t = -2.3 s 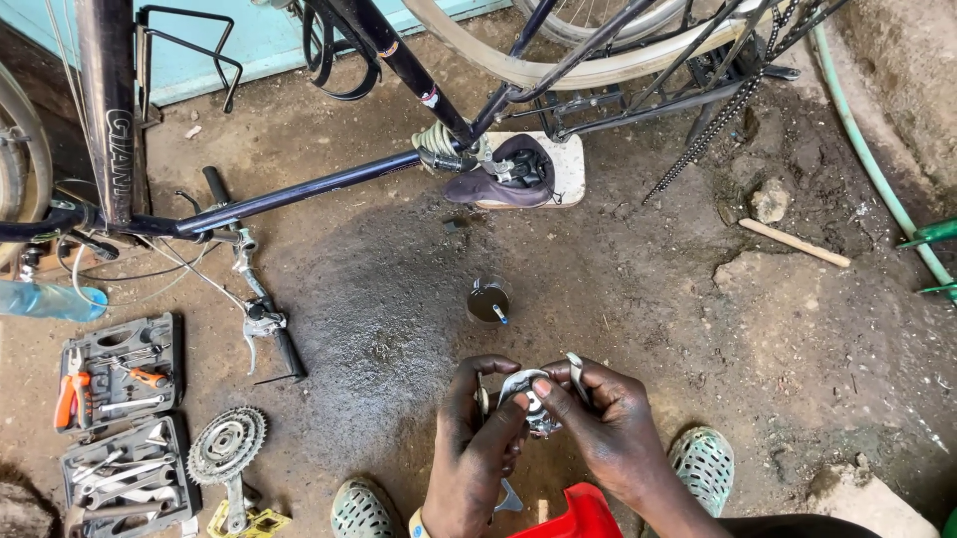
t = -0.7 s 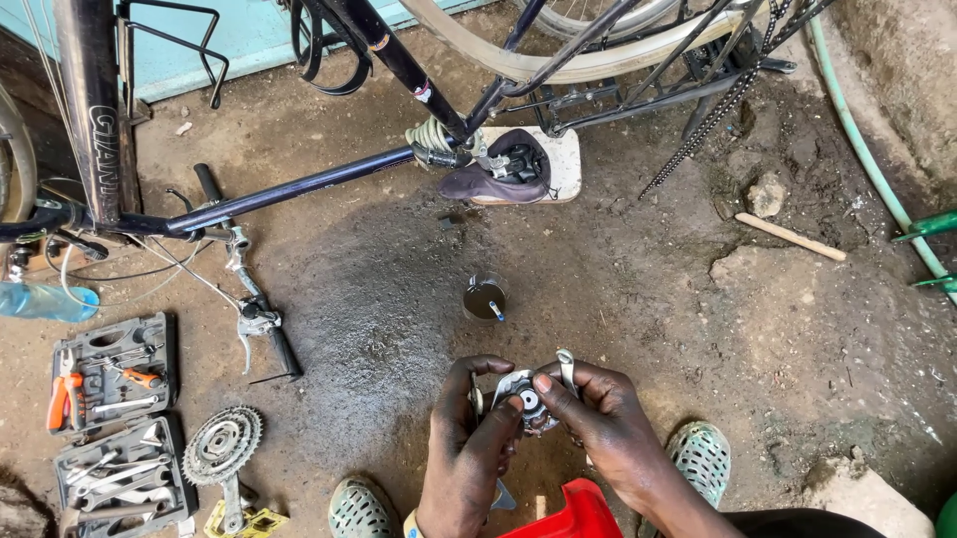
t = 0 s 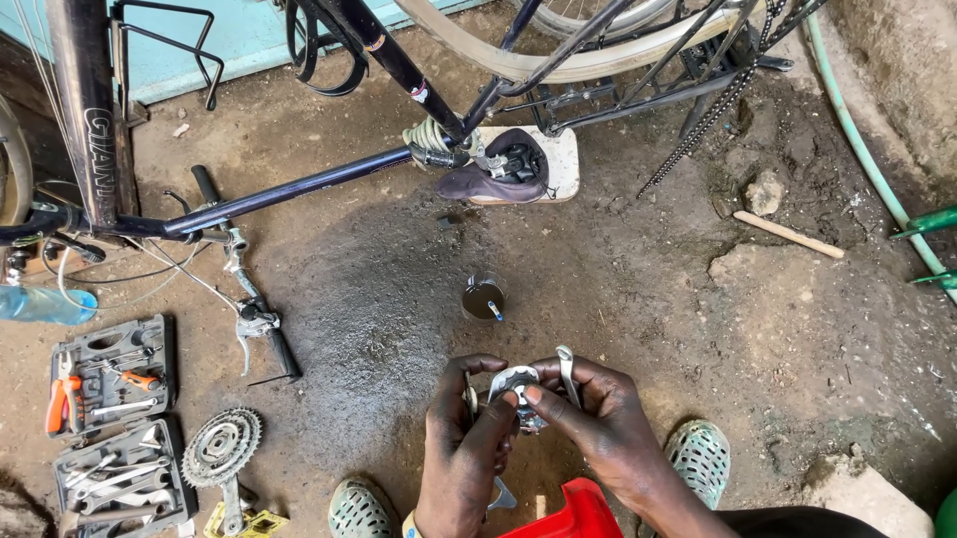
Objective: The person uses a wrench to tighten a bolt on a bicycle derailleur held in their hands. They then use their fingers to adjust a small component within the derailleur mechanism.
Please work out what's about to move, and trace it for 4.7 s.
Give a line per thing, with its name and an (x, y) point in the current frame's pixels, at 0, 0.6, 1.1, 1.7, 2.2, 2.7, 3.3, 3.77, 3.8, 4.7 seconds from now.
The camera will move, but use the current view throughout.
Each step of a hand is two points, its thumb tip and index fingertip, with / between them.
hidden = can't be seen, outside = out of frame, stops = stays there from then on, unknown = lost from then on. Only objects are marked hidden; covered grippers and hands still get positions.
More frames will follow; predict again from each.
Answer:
silver bicycle rear derailleur: (517, 400) (512, 394) (514, 392) (517, 392) (482, 377) (428, 364) (500, 379) (509, 382) (510, 382) (519, 383)
small silver ring wrench: (568, 377) (580, 379) (579, 410) (586, 406) (606, 381) (618, 364) (574, 370) (581, 372) stops
small black toothed pulley wheel: (520, 393) (522, 385) (529, 383) (545, 377) (555, 363) (564, 351) (517, 374) (521, 377) stops
left hand: (510, 393)/(504, 370) (512, 391)/(498, 370) (495, 382)/(500, 369) (497, 383)/(500, 368) (465, 380)/(471, 356) (428, 364)/(434, 347) (492, 384)/(496, 360) (505, 391)/(503, 365) (507, 390)/(503, 366) (512, 382)/(513, 364)
right hand: (529, 393)/(521, 376) (531, 390)/(537, 375) (538, 385)/(541, 375) (556, 380)/(559, 366) (565, 372)/(578, 346) (573, 362)/(585, 336) (527, 380)/(529, 363) (531, 382)/(539, 367) (532, 383)/(540, 367) (537, 376)/(544, 368)

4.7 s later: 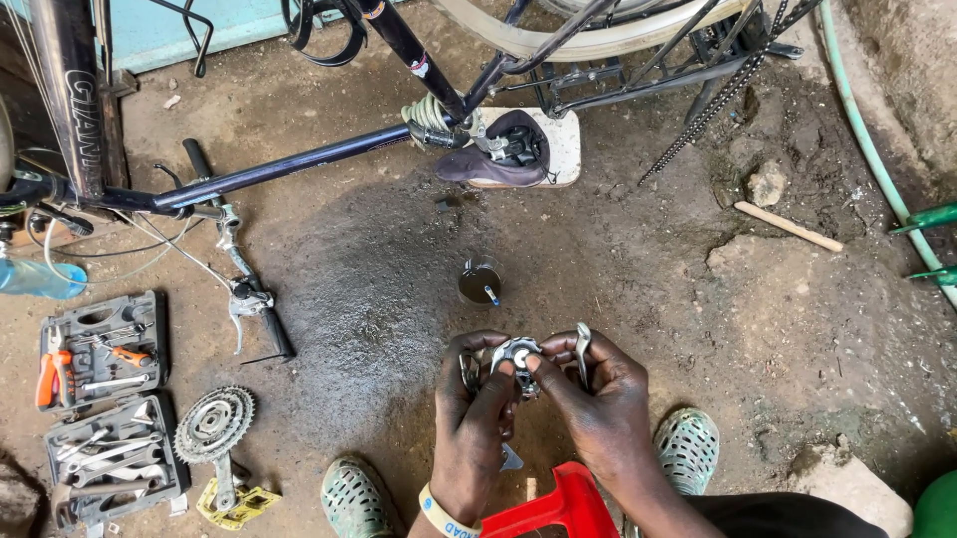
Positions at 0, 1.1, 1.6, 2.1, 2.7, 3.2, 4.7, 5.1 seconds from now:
silver bicycle rear derailleur: (513, 366) (503, 364) (507, 366) (499, 359) (415, 339) (377, 349) (341, 349) (366, 345)
small silver ring wrench: (582, 357) (574, 361) (574, 362) (637, 314) (576, 347) (563, 331) (493, 236) (538, 281)
small black toothed pulley wheel: (522, 359) (511, 359) (515, 364) (494, 356) (403, 341) (361, 355) (332, 350) (347, 339)
left hand: (507, 364)/(508, 347) (505, 377)/(496, 347) (509, 366)/(503, 352) (491, 354)/(483, 340) (394, 338)/(386, 324) (358, 352)/(346, 337) (325, 351)/(320, 340) (342, 342)/(334, 330)
right hand: (532, 360)/(539, 352) (522, 367)/(530, 356) (523, 367)/(534, 363) (602, 297)/(602, 291) (555, 346)/(561, 344) (557, 342)/(558, 348) (487, 246)/(486, 250) (537, 300)/(534, 301)

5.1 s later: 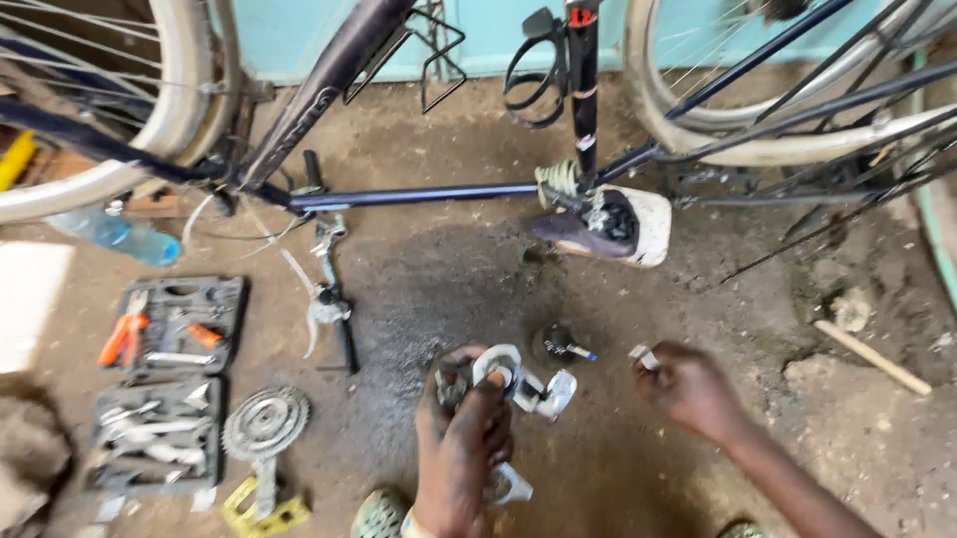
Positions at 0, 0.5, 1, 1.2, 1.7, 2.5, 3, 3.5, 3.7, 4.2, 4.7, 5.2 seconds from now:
silver bicycle rear derailleur: (516, 386) (567, 429) (623, 490) (627, 501) (625, 498) (622, 489) (631, 484) (643, 474) (637, 470) (646, 463) (631, 458) (609, 463)
small silver ring wrench: (644, 357) (722, 398) (673, 411) (662, 417) (674, 407) (660, 415) (662, 409) (670, 404) (663, 404) (674, 404) (684, 459) (673, 502)
small black toothed pulley wheel: (498, 375) (533, 410) (571, 441) (577, 447) (572, 446) (588, 445) (594, 446) (616, 443) (612, 439) (620, 433) (608, 429) (591, 428)
left hand: (494, 377)/(485, 363) (518, 411)/(527, 393) (522, 447)/(551, 405) (531, 446)/(560, 412) (515, 448)/(550, 406) (540, 449)/(571, 454) (562, 445)/(586, 428) (600, 442)/(602, 411) (602, 439)/(600, 411) (619, 432)/(617, 407) (605, 422)/(604, 411) (546, 400)/(572, 408)
right hand: (640, 376)/(636, 376) (663, 419)/(663, 398) (638, 457)/(628, 447) (630, 460)/(630, 460) (638, 452)/(636, 444) (644, 457)/(654, 463) (631, 442)/(644, 450) (631, 458)/(642, 446) (620, 458)/(627, 446) (623, 450)/(649, 443) (605, 446)/(614, 432) (605, 448)/(610, 433)

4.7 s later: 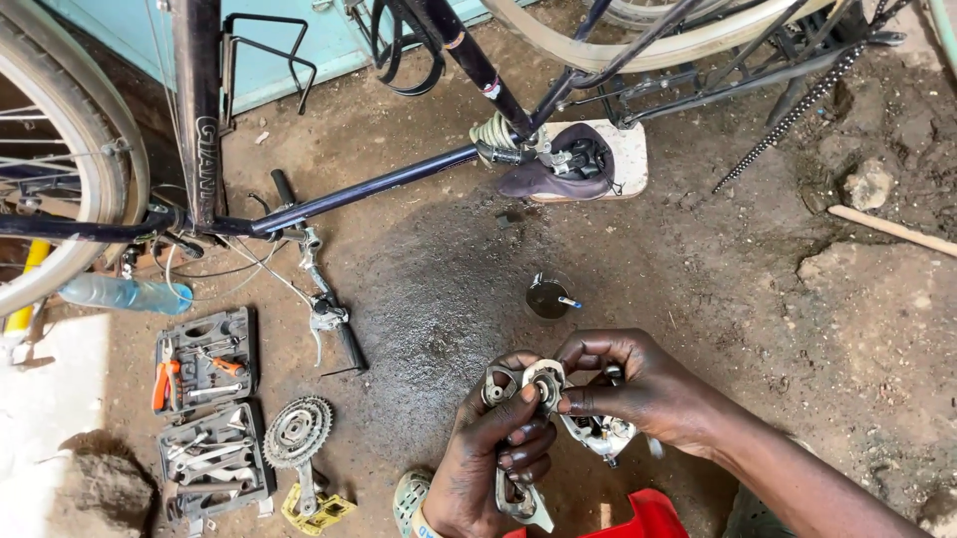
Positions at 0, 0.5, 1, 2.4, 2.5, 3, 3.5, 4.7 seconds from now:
small silver ring wrench: (631, 403) (635, 446) (631, 444) (623, 438) (624, 437) (622, 440) stops
small black toothed pulley wheel: (546, 390) (546, 389) (549, 375) (547, 367) (549, 365) (555, 367) (562, 370) (562, 380)
left hand: (531, 386)/(536, 374) (497, 371)/(529, 372) (533, 392)/(545, 337) (535, 380)/(515, 350) (541, 383)/(518, 350) (554, 396)/(544, 363) (554, 394)/(549, 361) (557, 396)/(553, 378)
right hand: (552, 406)/(557, 390) (558, 407)/(565, 389) (550, 389)/(561, 379) (546, 382)/(559, 374) (549, 380)/(558, 374) (551, 382)/(558, 370) (561, 390)/(562, 371) (561, 397)/(562, 381)

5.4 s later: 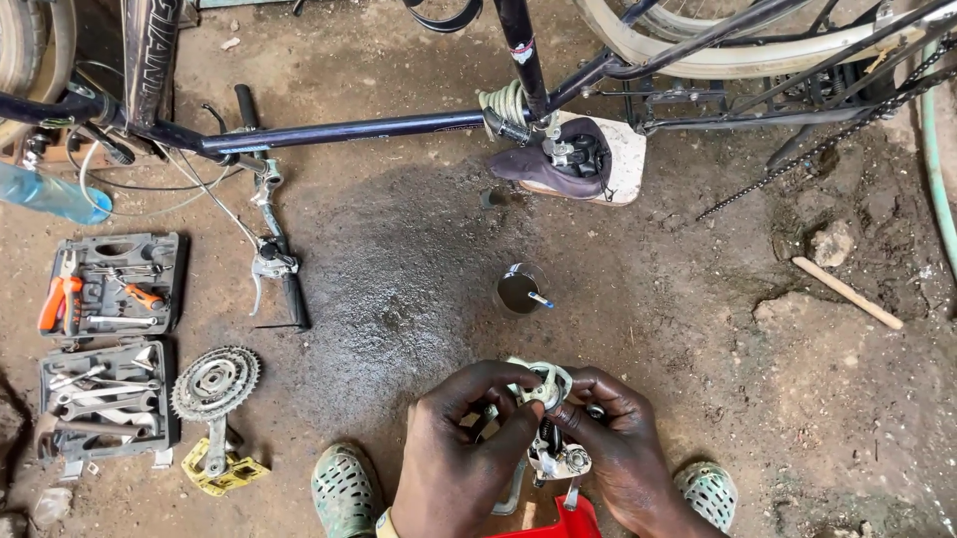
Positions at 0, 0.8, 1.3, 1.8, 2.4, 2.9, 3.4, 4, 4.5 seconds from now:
silver bicycle rear derailleur: (550, 426) (549, 432) (548, 435) (548, 437) (554, 437) (573, 434) (547, 401) (564, 420) (566, 430)
small silver ring wrench: (577, 475) (568, 492) (565, 497) (562, 499) (569, 494) (631, 438) (601, 425) (619, 430) (616, 422)
small black toothed pulley wheel: (547, 392) (548, 397) (548, 399) (548, 401) (557, 405) (577, 418) (547, 394) (566, 408) (567, 413)
left hand: (534, 407)/(540, 388) (531, 414)/(543, 388) (527, 420)/(543, 393) (532, 416)/(540, 395) (543, 424)/(549, 394) (558, 436)/(563, 413) (518, 387)/(544, 387) (530, 400)/(553, 406) (554, 465)/(552, 421)
right hand: (545, 404)/(545, 390) (542, 411)/(549, 402) (541, 417)/(544, 404) (543, 422)/(549, 402) (545, 428)/(549, 398) (566, 436)/(558, 410) (559, 424)/(556, 415) (560, 423)/(559, 426) (546, 428)/(557, 423)

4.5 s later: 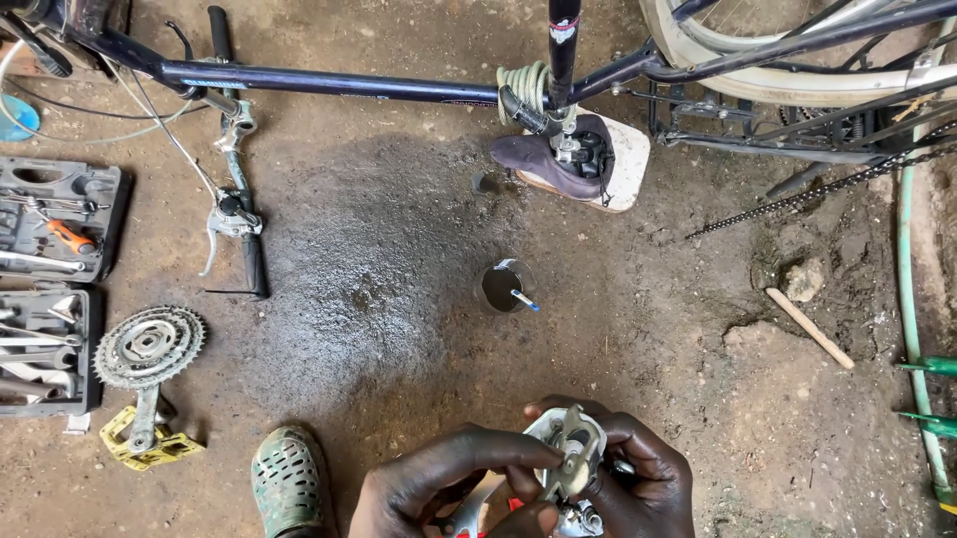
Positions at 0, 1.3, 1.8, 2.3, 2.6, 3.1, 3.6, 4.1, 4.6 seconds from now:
silver bicycle rear derailleur: (570, 472) (566, 472) (556, 476) (544, 474) (544, 476) (544, 470) (557, 466) (620, 509) outside
small silver ring wrench: (622, 466) (618, 469) (608, 475) (593, 474) (595, 484) (593, 490) (613, 467) (693, 508) (754, 532)
small black toothed pulley wheel: (573, 453) (571, 449) (557, 453) (546, 452) (548, 457) (548, 470) (560, 455) (633, 475) (754, 524)
left hand: (560, 518)/(560, 466) (543, 505)/(579, 470) (528, 513)/(568, 467) (536, 508)/(552, 460) (529, 506)/(548, 462) (535, 489)/(541, 452) (536, 478)/(545, 430) (600, 486)/(621, 445) outside
right hand: (543, 464)/(555, 457) (547, 455)/(544, 429) (539, 463)/(535, 431) (535, 465)/(525, 425) (538, 466)/(526, 436) (527, 484)/(528, 434) (536, 448)/(547, 428) (616, 473)/(625, 455) (687, 497)/(707, 498)

